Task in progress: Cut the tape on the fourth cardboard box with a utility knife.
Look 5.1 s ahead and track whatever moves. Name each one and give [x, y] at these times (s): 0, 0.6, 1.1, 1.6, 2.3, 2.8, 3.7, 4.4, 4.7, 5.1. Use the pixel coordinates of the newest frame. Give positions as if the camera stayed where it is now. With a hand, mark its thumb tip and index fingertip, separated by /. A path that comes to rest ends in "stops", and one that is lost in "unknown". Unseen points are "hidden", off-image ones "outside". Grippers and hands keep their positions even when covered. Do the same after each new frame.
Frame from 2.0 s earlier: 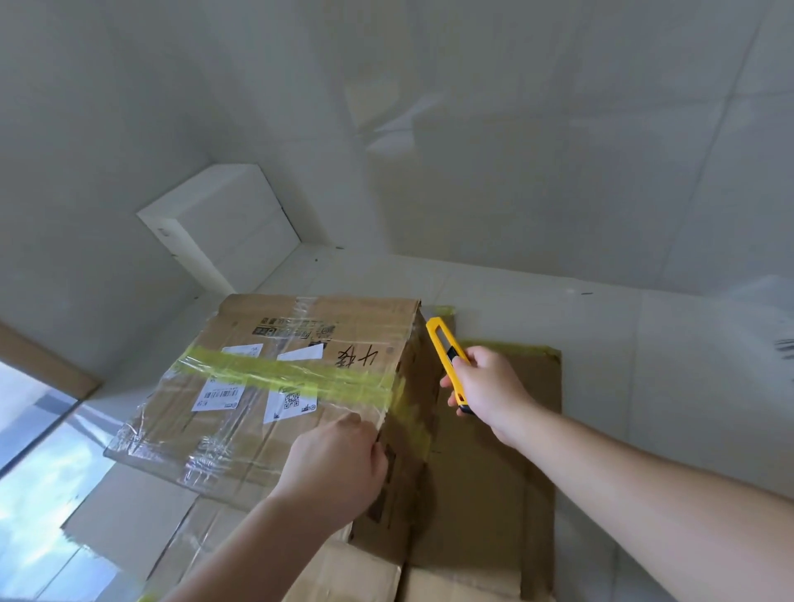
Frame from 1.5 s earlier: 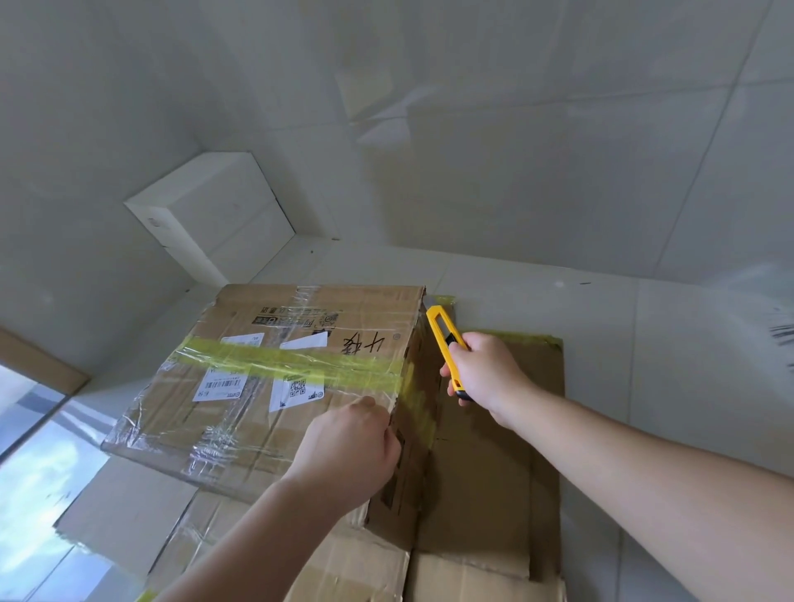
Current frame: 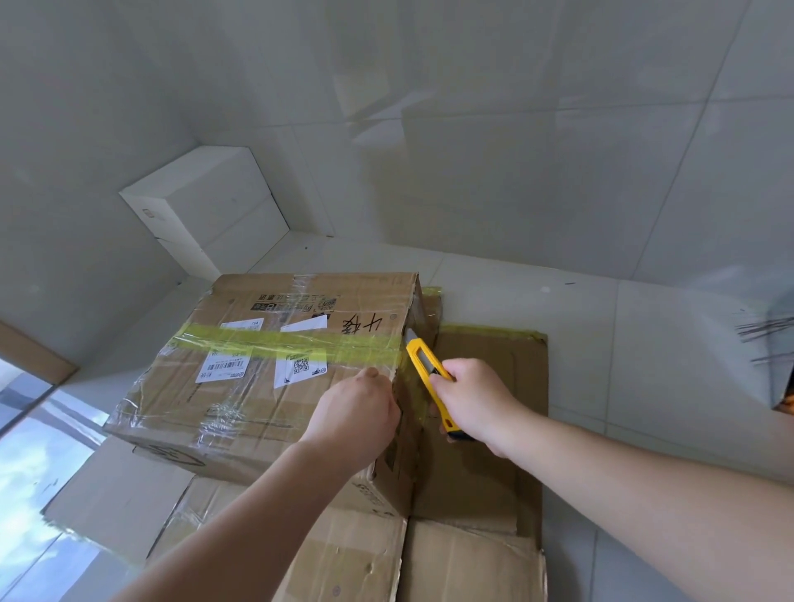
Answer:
yellow utility knife: [433, 381] [435, 386] [429, 402] [424, 462] [472, 428] [358, 375] [402, 297] [352, 374] [354, 362] [336, 352]
cardboard box with yellow tape: [275, 370] [278, 372] [273, 376] [277, 376] [273, 370] [295, 370] [295, 368] [306, 363] [311, 364] [282, 372]
left hand: [387, 380]/[380, 401] [394, 498]/[383, 413] [390, 476]/[364, 387] [390, 483]/[362, 376] [338, 446]/[316, 363] [184, 385]/[152, 378] [176, 438]/[139, 415] [209, 335]/[180, 327] [212, 338]/[182, 339] [175, 415]/[146, 415]
right hand: [434, 373]/[437, 394] [435, 381]/[427, 390] [430, 397]/[423, 415] [427, 450]/[421, 477] [463, 435]/[470, 443] [353, 372]/[370, 392] [402, 305]/[417, 319] [348, 384]/[361, 402] [347, 365]/[359, 383] [332, 354]/[345, 371]

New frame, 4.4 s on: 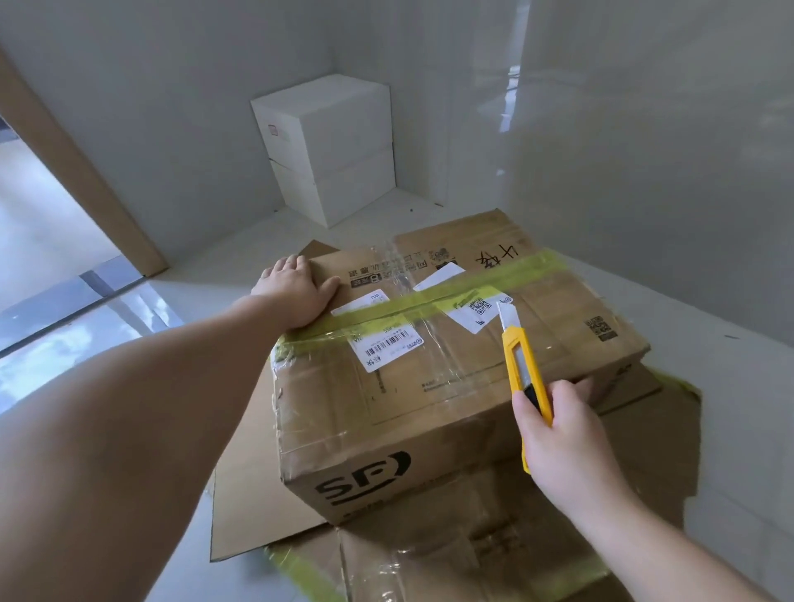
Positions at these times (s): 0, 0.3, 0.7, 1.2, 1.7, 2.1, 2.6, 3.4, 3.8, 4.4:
yellow utility knife: [525, 379] [527, 363] [504, 344] [522, 330] [589, 320] [716, 365] [724, 409] [687, 414] [688, 419] [644, 454]
cardboard box with yellow tape: [440, 341] [445, 344] [417, 345] [417, 356] [450, 361] [518, 342] [517, 340] [505, 342] [499, 339] [494, 334]
left hand: [335, 276]/[302, 259] [340, 281]/[301, 272] [297, 355]/[262, 344] [343, 426]/[269, 421] [458, 499]/[371, 400] [553, 477]/[477, 389] [572, 429]/[520, 403] [523, 422]/[511, 373] [513, 422]/[514, 378] [516, 421]/[513, 379]
right hand: [517, 388]/[530, 415] [517, 365]/[528, 391] [497, 345]/[508, 369] [514, 337]/[530, 359] [591, 333]/[599, 353] [712, 368]/[704, 378] [722, 393]/[713, 394] [683, 398]/[665, 402] [683, 404]/[671, 411] [637, 439]/[628, 456]

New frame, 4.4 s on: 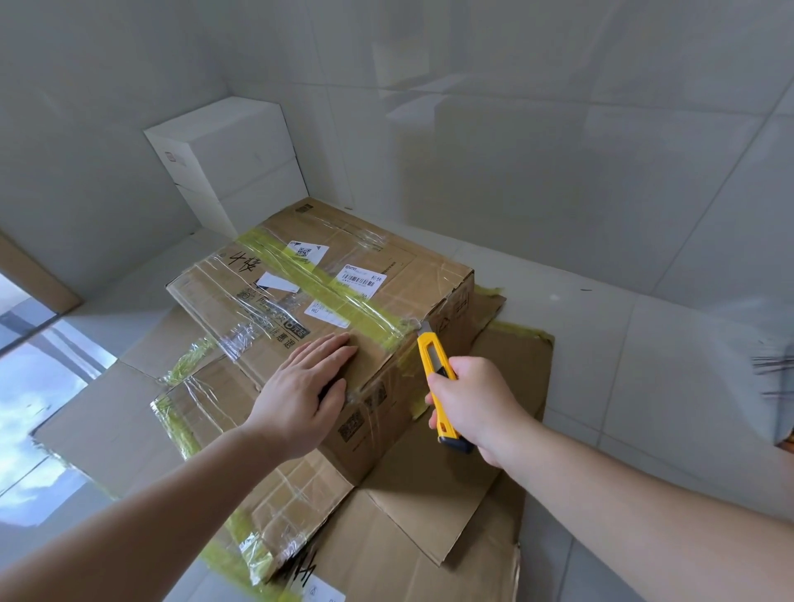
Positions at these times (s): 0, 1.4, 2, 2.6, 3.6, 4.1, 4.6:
yellow utility knife: [440, 385] [427, 410] [432, 419] [404, 414] [431, 366] [453, 334] [517, 325]
cardboard box with yellow tape: [325, 310] [324, 308] [326, 310] [322, 313] [320, 311] [323, 312] [323, 331]
left hand: [343, 376]/[354, 346] [323, 382]/[346, 354] [336, 391]/[327, 372] [342, 398]/[323, 417] [336, 401]/[319, 421] [340, 402]/[323, 420] [358, 438]/[331, 452]
right hand: [434, 374]/[430, 389] [421, 401]/[418, 414] [462, 451]/[434, 411] [438, 436]/[407, 400] [469, 398]/[444, 358] [475, 343]/[456, 302] [543, 341]/[547, 324]

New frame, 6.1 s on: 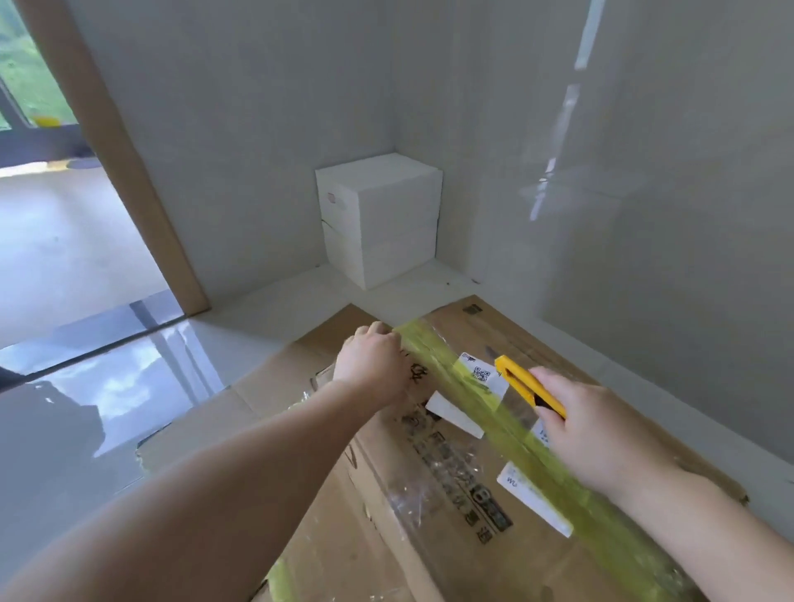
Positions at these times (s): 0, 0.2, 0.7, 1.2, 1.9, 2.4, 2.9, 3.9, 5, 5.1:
yellow utility knife: [527, 385] [475, 345] [433, 347] [431, 356] [429, 351] [447, 367] [462, 384] [472, 400] [509, 436] [525, 451]
cardboard box with yellow tape: [515, 459] [505, 435] [490, 437] [491, 443] [492, 444] [494, 450] [497, 453] [504, 467] [507, 472] [509, 473]
left hand: [399, 349]/[395, 346] [396, 336]/[399, 326] [388, 334]/[396, 333] [393, 342]/[396, 350] [394, 333]/[396, 341] [391, 332]/[396, 339] [392, 334]/[398, 342] [404, 363]/[430, 367] [426, 391]/[449, 400] [427, 390]/[449, 400]
right hand: [538, 396]/[524, 357] [485, 356]/[475, 328] [445, 356]/[437, 329] [453, 373]/[438, 332] [450, 361]/[432, 326] [473, 378]/[448, 337] [485, 391]/[462, 355] [495, 416]/[466, 375] [535, 452]/[501, 400] [546, 461]/[515, 409]

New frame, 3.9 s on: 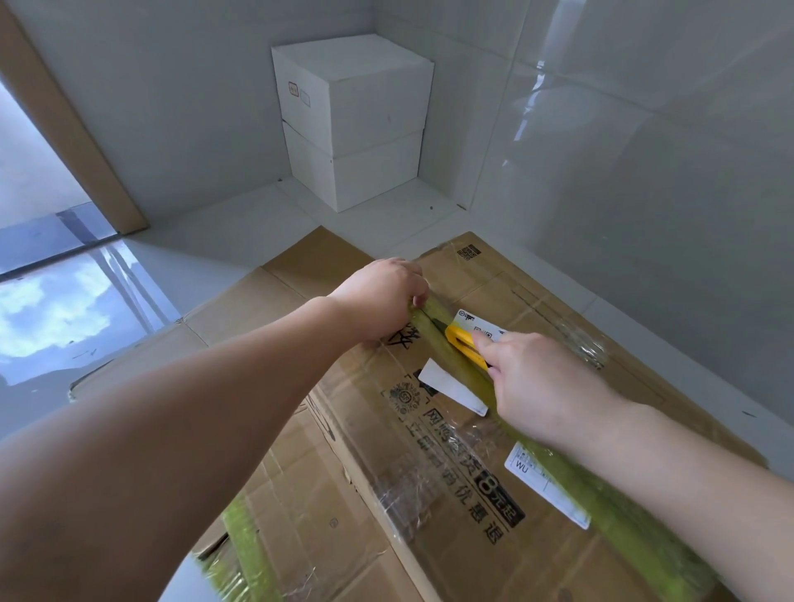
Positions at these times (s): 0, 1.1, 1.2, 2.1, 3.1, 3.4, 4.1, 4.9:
yellow utility knife: [468, 345] [511, 388] [531, 406] [559, 432] [613, 490] [647, 523] [696, 572] outside
cardboard box with yellow tape: [496, 416] [495, 423] [497, 423] [488, 434] [472, 427] [461, 423] [454, 416] [451, 406]
left hand: [387, 300]/[417, 305] [414, 333]/[439, 343] [415, 333]/[439, 343] [468, 373]/[480, 389] [499, 428]/[524, 436] [507, 421]/[528, 436] [566, 480]/[563, 487] [615, 536]/[619, 541]
right hand: [494, 365]/[462, 316] [540, 406]/[503, 347] [555, 419]/[521, 359] [579, 442]/[545, 381] [660, 532]/[605, 465] [710, 589]/[649, 514] outside/[705, 569] outside

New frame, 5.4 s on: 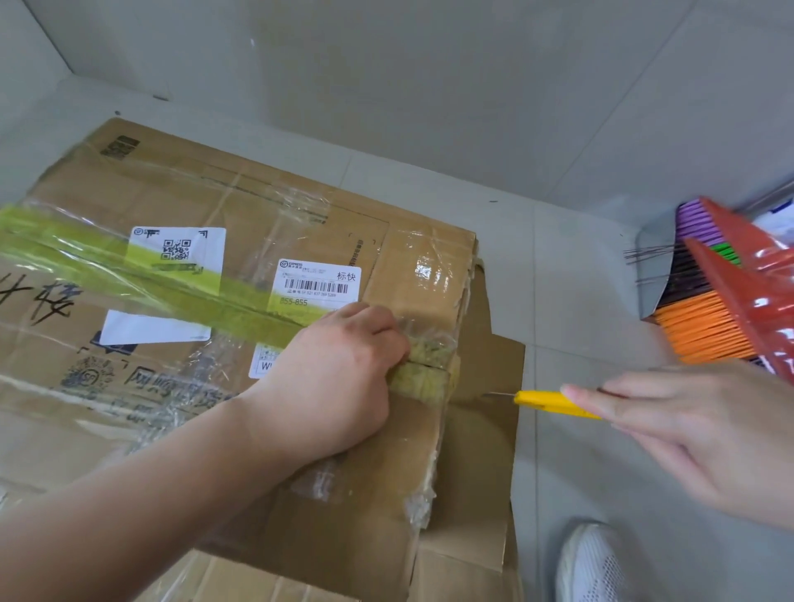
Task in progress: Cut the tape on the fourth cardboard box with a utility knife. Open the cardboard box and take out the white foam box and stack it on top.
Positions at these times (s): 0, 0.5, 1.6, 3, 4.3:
yellow utility knife: [482, 335] [453, 281] [450, 209] [544, 214] [539, 209]
cardboard box with yellow tape: [230, 341] [217, 321] [217, 321] [217, 321] [284, 325]
left hand: [365, 367]/[391, 368] [426, 280]/[408, 291] [429, 194]/[443, 216] [538, 188]/[542, 179] [181, 306]/[226, 289]

